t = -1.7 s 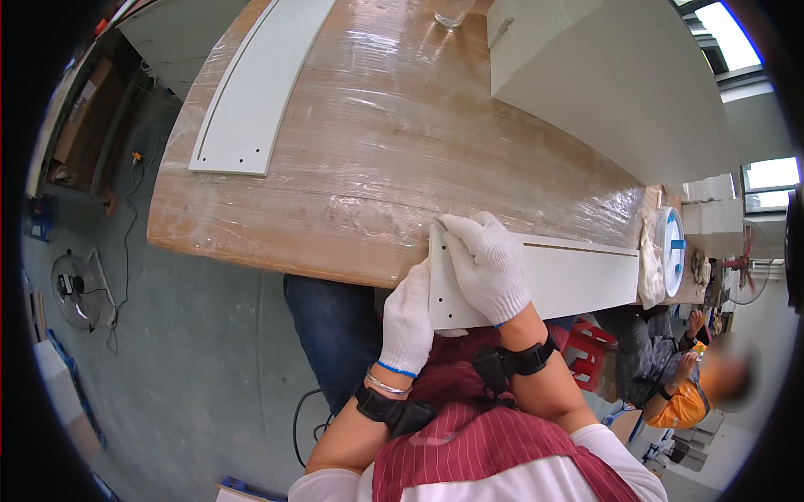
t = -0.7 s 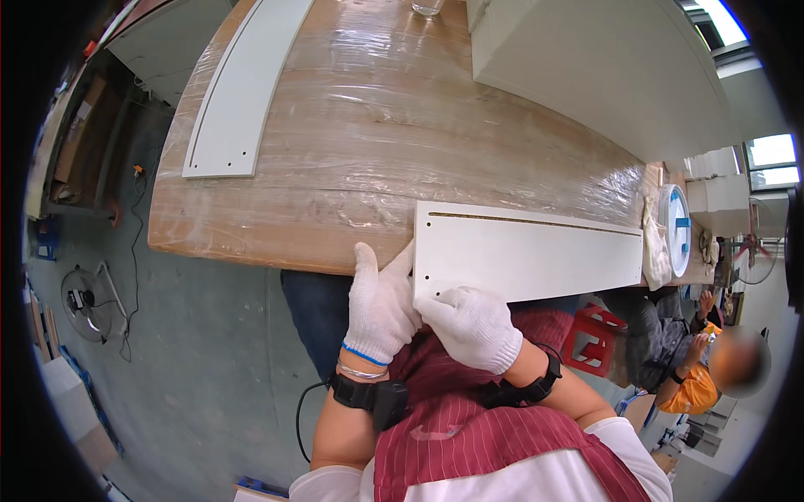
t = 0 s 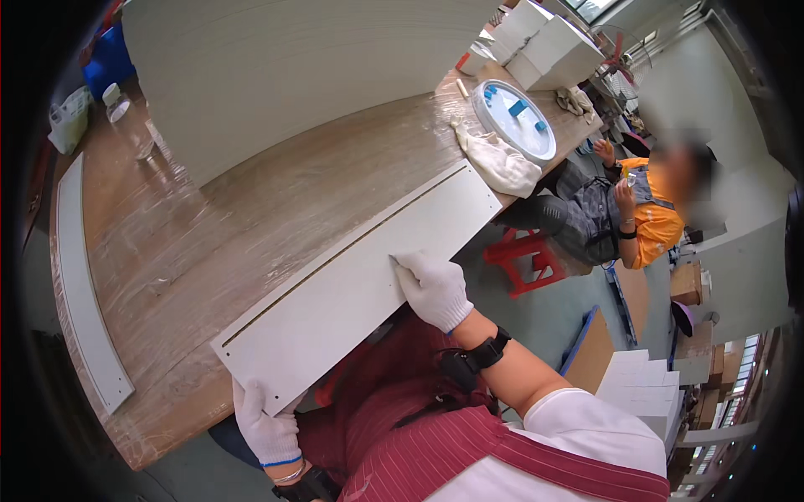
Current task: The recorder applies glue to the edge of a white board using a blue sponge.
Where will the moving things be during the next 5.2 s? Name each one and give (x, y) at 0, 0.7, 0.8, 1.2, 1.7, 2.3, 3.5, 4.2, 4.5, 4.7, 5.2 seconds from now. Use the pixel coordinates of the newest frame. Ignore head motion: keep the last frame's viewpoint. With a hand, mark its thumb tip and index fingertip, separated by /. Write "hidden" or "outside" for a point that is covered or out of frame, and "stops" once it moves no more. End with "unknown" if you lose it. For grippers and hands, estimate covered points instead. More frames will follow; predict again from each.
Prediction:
white grooved board with drilled holes: (358, 286) (360, 271) (362, 270) (342, 297) (343, 287) (361, 290) (362, 297) (395, 286) (353, 268) (353, 258) (346, 267)
thin metal scraper blade: (394, 260) (487, 206) (509, 201) (512, 202) (515, 204) (520, 206) hidden hidden hidden hidden (470, 196)
left hand: (253, 378)/(246, 351) (230, 383)/(223, 362) (227, 387)/(223, 366) (226, 408)/(224, 390) (221, 406)/(221, 391) (226, 404)/(219, 387) (212, 401)/(250, 342) (291, 382)/(275, 357) (236, 374)/(237, 351) (233, 371)/(234, 352) (229, 376)/(226, 359)
right hand: (399, 270)/(396, 261) (499, 209)/(500, 205) (506, 206)/(507, 202) (385, 237)/(380, 227) (484, 192)/(485, 190) (512, 210)/(515, 205) (313, 407)/(306, 402) (443, 340)/(433, 341) (340, 353)/(335, 346) (338, 317)/(335, 312) (475, 207)/(474, 201)

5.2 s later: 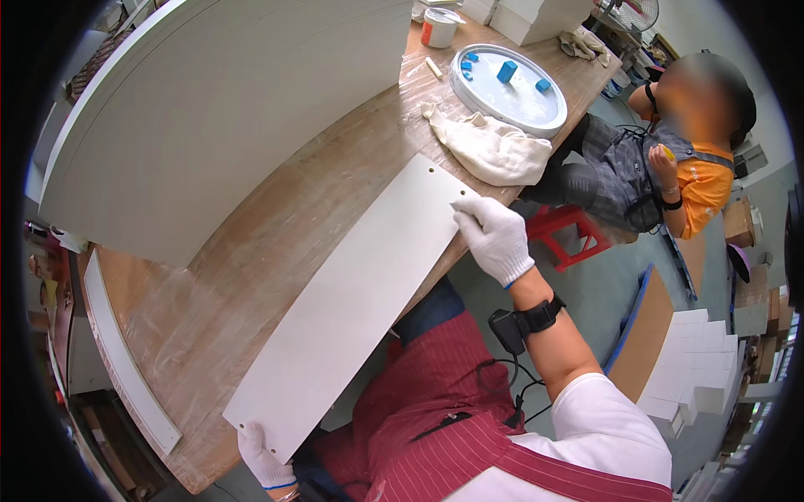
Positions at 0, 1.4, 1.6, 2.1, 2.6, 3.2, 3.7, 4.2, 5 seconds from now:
white grooved board with drilled holes: (345, 301) (361, 312) (357, 319) (338, 327) (294, 370) (287, 378) (347, 306) (352, 305) (359, 310)
thin metal scraper blade: (454, 205) hidden hidden hidden hidden hidden (309, 344) (398, 144) (398, 144)
left hand: (249, 423)/(249, 406) (265, 427)/(252, 403) (266, 426)/(253, 405) (250, 424)/(256, 398) (233, 439)/(249, 389) (228, 448)/(242, 391) (249, 427)/(247, 402) (248, 429)/(245, 410) (244, 442)/(246, 427)
right hand: (461, 218)/(460, 209) (449, 170)/(453, 163) (399, 197)/(402, 191) (283, 345)/(275, 335) (259, 409)/(244, 403) (310, 451)/(298, 449) (318, 352)/(313, 344) (445, 110)/(445, 100) (506, 71)/(517, 66)

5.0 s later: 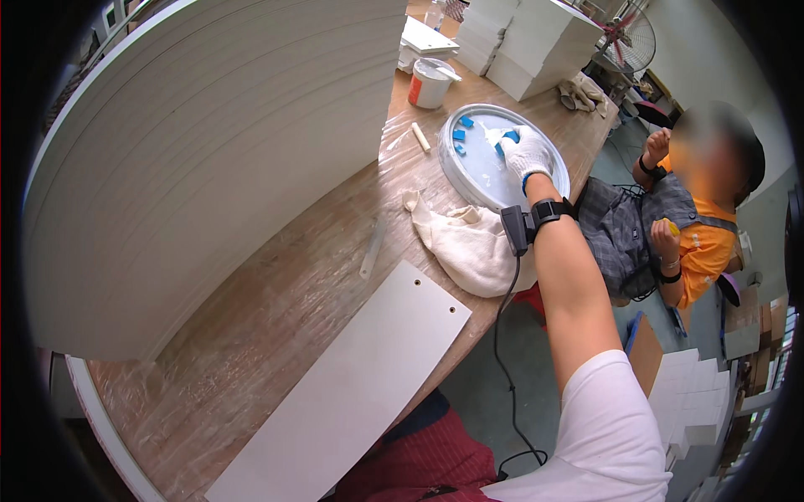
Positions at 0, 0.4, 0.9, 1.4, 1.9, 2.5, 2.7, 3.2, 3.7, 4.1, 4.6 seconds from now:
large blue sponge block: (507, 142) (506, 159) (523, 287) (497, 302) (472, 337) (478, 343) (473, 336) (464, 350) (421, 403) (403, 425) (346, 483)
left hand: outside/(228, 496) outside/(224, 494) (217, 501)/(222, 489) (214, 498)/(220, 486) (214, 498)/(220, 485) (216, 500)/(218, 485) (216, 498)/(218, 484) (217, 497)/(219, 482) (221, 498)/(217, 482) (224, 495)/(221, 477) (226, 492)/(225, 475)
right hand: (504, 139)/(515, 132) (507, 150)/(512, 139) (514, 298)/(529, 262) (488, 312)/(502, 280) (467, 341)/(482, 315) (465, 352)/(484, 325) (461, 345)/(480, 320) (455, 360)/(472, 335) (419, 407)/(423, 387) (402, 430)/(398, 416) (360, 480)/(342, 475)

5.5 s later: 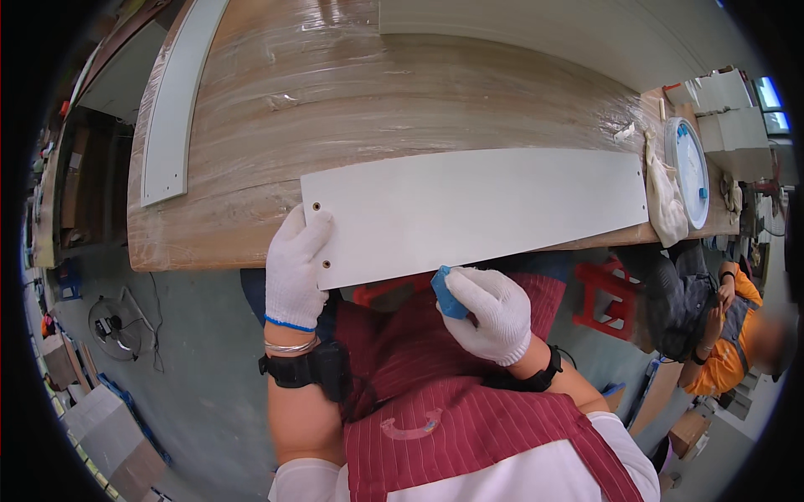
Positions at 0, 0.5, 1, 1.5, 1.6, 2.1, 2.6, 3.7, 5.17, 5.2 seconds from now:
white grooved board with drilled holes: (487, 210) (462, 215) (410, 239) (478, 220) (475, 219) (511, 209) (491, 218) (486, 215) (489, 204) (485, 204)
large blue sponge block: (448, 292) (383, 309) (396, 207) (325, 175) (307, 190) (314, 201) (621, 155) (652, 158) (696, 162) (693, 163)
left hand: (322, 214)/(337, 202) (311, 213)/(346, 195) (339, 241)/(354, 216) (355, 246)/(356, 216) (354, 248)/(355, 218) (341, 249)/(335, 217) (332, 248)/(322, 211) (306, 254)/(296, 216) (246, 268)/(236, 218) (245, 263)/(237, 217)
right hand: (460, 298)/(457, 274) (395, 324)/(371, 302) (388, 229)/(395, 163) (323, 194)/(310, 145) (314, 204)/(295, 154) (327, 214)/(319, 167) (615, 161)/(627, 141) (644, 166)/(652, 148) (701, 165)/(702, 158) (696, 165)/(697, 158)

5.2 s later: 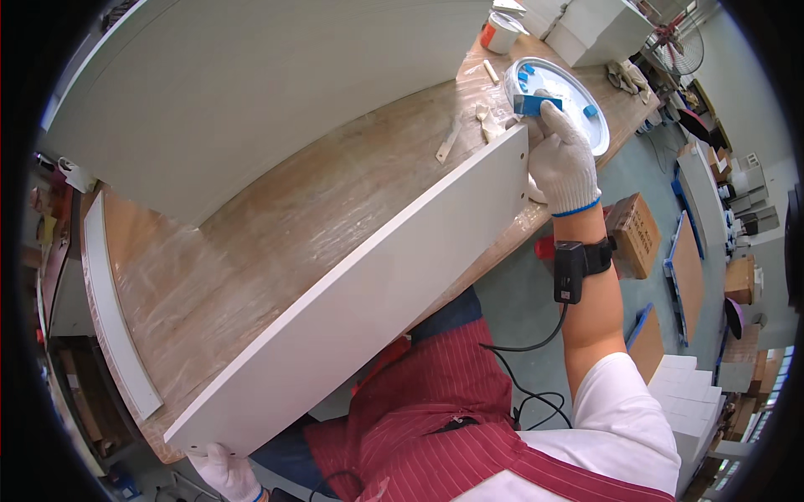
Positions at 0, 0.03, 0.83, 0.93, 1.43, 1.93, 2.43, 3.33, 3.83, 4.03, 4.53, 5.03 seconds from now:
white grooved board with drilled holes: (364, 299) (361, 301) (349, 329) (350, 335) (364, 326) (342, 346) (320, 367) (343, 343) (353, 313) (358, 305) (350, 301) (344, 301)
large blue sponge block: (538, 105) (534, 110) (354, 266) (318, 306) (587, 204) (482, 248) (226, 468) (412, 197) (475, 162) (519, 145) (478, 169) (535, 235)
left hand: (213, 446)/(193, 414) (211, 443)/(194, 413) (219, 430)/(209, 407) (221, 430)/(212, 406) (236, 449)/(209, 420) (226, 439)/(234, 406) (214, 456)/(248, 408) (235, 451)/(219, 421) (216, 432)/(207, 407) (212, 426)/(208, 402) (211, 426)/(205, 402) (207, 420)/(206, 400)
right hand: (544, 106)/(542, 96) (538, 111)/(536, 101) (362, 275)/(330, 247) (333, 312)/(293, 286) (579, 230)/(593, 158) (488, 278)/(477, 202) (243, 471)/(199, 455) (413, 207)/(410, 175) (488, 154)/(476, 139) (523, 144)/(518, 133) (485, 176)/(487, 152) (531, 242)/(543, 217)

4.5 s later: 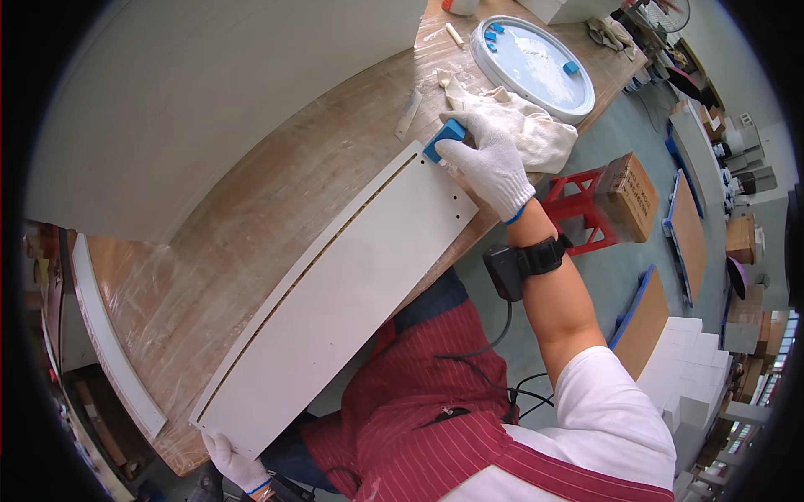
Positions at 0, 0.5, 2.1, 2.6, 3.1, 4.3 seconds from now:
white grooved board with drilled holes: (333, 291) (326, 292) (291, 361) (265, 423) (171, 426) (107, 339)
large blue sponge block: (443, 139) (514, 206) (320, 428) (240, 491) (347, 308) (345, 322)
left hand: (214, 435)/(206, 412) (209, 430)/(206, 410) (196, 459)/(217, 410) (235, 446)/(228, 422) outside (168, 404)/(141, 409)
right hand: (450, 146)/(452, 120) (510, 214)/(522, 185) (336, 429)/(303, 429) (262, 482)/(214, 500) (356, 329)/(336, 256) (344, 337)/(340, 292)

